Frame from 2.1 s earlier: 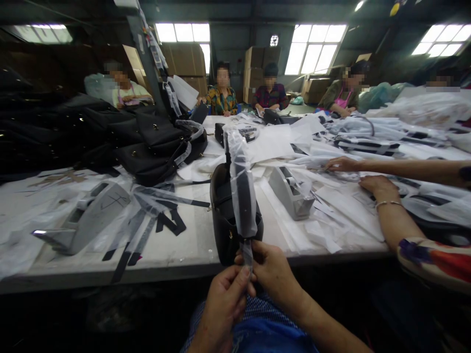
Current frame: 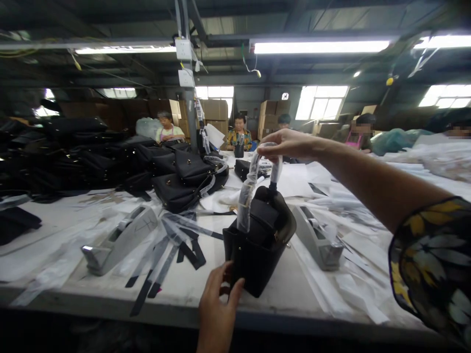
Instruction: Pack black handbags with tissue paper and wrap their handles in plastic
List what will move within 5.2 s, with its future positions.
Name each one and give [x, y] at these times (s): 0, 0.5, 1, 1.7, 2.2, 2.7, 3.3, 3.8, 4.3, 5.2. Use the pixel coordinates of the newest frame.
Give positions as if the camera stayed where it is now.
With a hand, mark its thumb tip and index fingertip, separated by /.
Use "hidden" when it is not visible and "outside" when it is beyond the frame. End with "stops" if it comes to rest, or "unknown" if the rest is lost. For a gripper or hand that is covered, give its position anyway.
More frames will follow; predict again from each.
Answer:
black handbag: [259, 240] [259, 234] [264, 237] [271, 242] [271, 242] [270, 243] [268, 238] [265, 236] [267, 240] [264, 232]
clear plastic strap sleeve: hidden hidden [155, 251] [171, 252] [196, 275] [226, 304] [222, 339] [227, 337] [246, 304] [243, 275]
left hand: [240, 275]/[231, 261] [249, 279]/[255, 284] [161, 250]/[158, 249] [174, 249]/[169, 250] unknown
right hand: [258, 149]/[260, 158] [264, 272]/[258, 276] unknown

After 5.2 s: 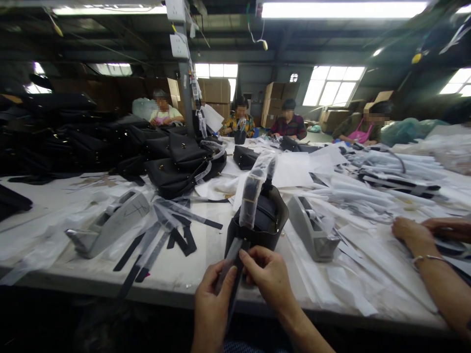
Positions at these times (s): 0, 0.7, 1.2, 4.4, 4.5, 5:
black handbag: [256, 224] [257, 230] [259, 228] hidden [256, 235] [254, 232]
clear plastic strap sleeve: [231, 267] [239, 270] [236, 281] hidden [238, 268] [238, 272]
left hand: [234, 269]/[233, 263] [233, 301]/[247, 286] [236, 269]/[239, 268] unknown
right hand: [240, 250]/[244, 268] [240, 254]/[248, 279] [242, 250]/[250, 275] [318, 281]/[315, 280] [295, 290]/[293, 289] [244, 266]/[249, 280]

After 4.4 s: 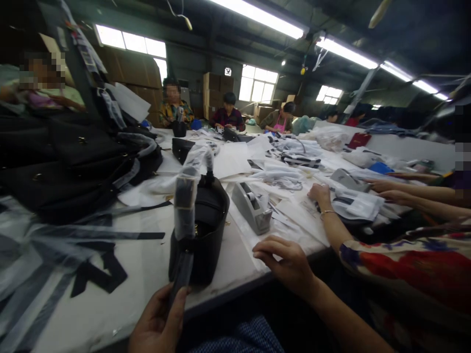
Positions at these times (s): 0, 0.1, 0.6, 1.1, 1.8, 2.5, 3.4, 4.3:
clear plastic strap sleeve: hidden [182, 276] [181, 282] [183, 281] [191, 280] [186, 281] [185, 282] [186, 293]
right hand: [256, 254]/[254, 255] [237, 274]/[235, 274] [186, 273]/[195, 284] [188, 277]/[193, 282] [191, 277]/[192, 281] [182, 309]/[173, 292] [169, 313]/[172, 286] [198, 284]/[188, 293]

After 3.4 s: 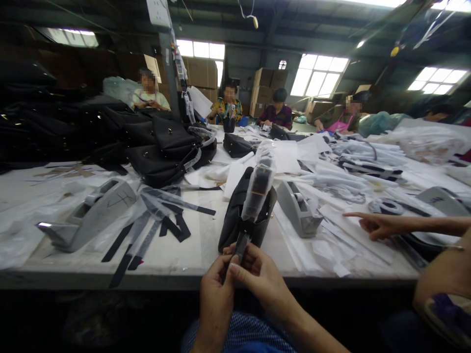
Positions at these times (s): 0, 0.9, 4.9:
left hand: [238, 258]/[241, 256] [237, 258]/[240, 274] unknown
right hand: [232, 266]/[230, 250] [252, 255]/[244, 259] unknown

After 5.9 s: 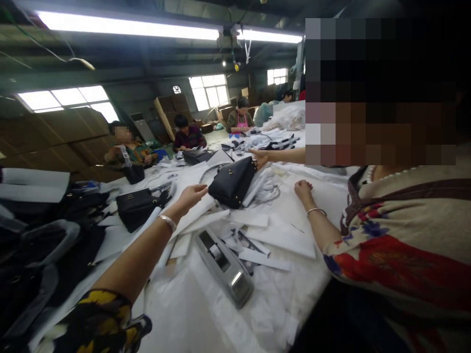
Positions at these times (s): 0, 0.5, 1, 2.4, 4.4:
small tape roll core: [215, 252] [215, 250] [214, 248] hidden outside
left hand: [209, 188]/[209, 188] [210, 257]/[207, 250] [214, 249]/[209, 235] [198, 221]/[205, 217] unknown
right hand: [308, 190]/[279, 188] [237, 336]/[231, 321] [231, 291]/[229, 266] [225, 295]/[228, 265] outside

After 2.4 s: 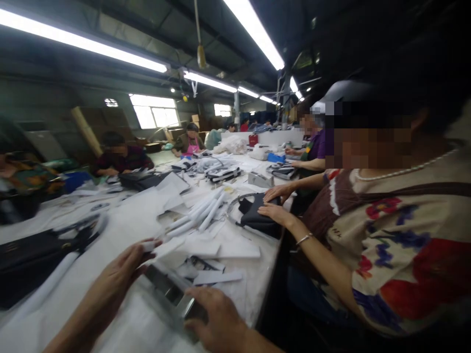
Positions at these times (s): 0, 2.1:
right hand: [184, 330]/[186, 292] outside

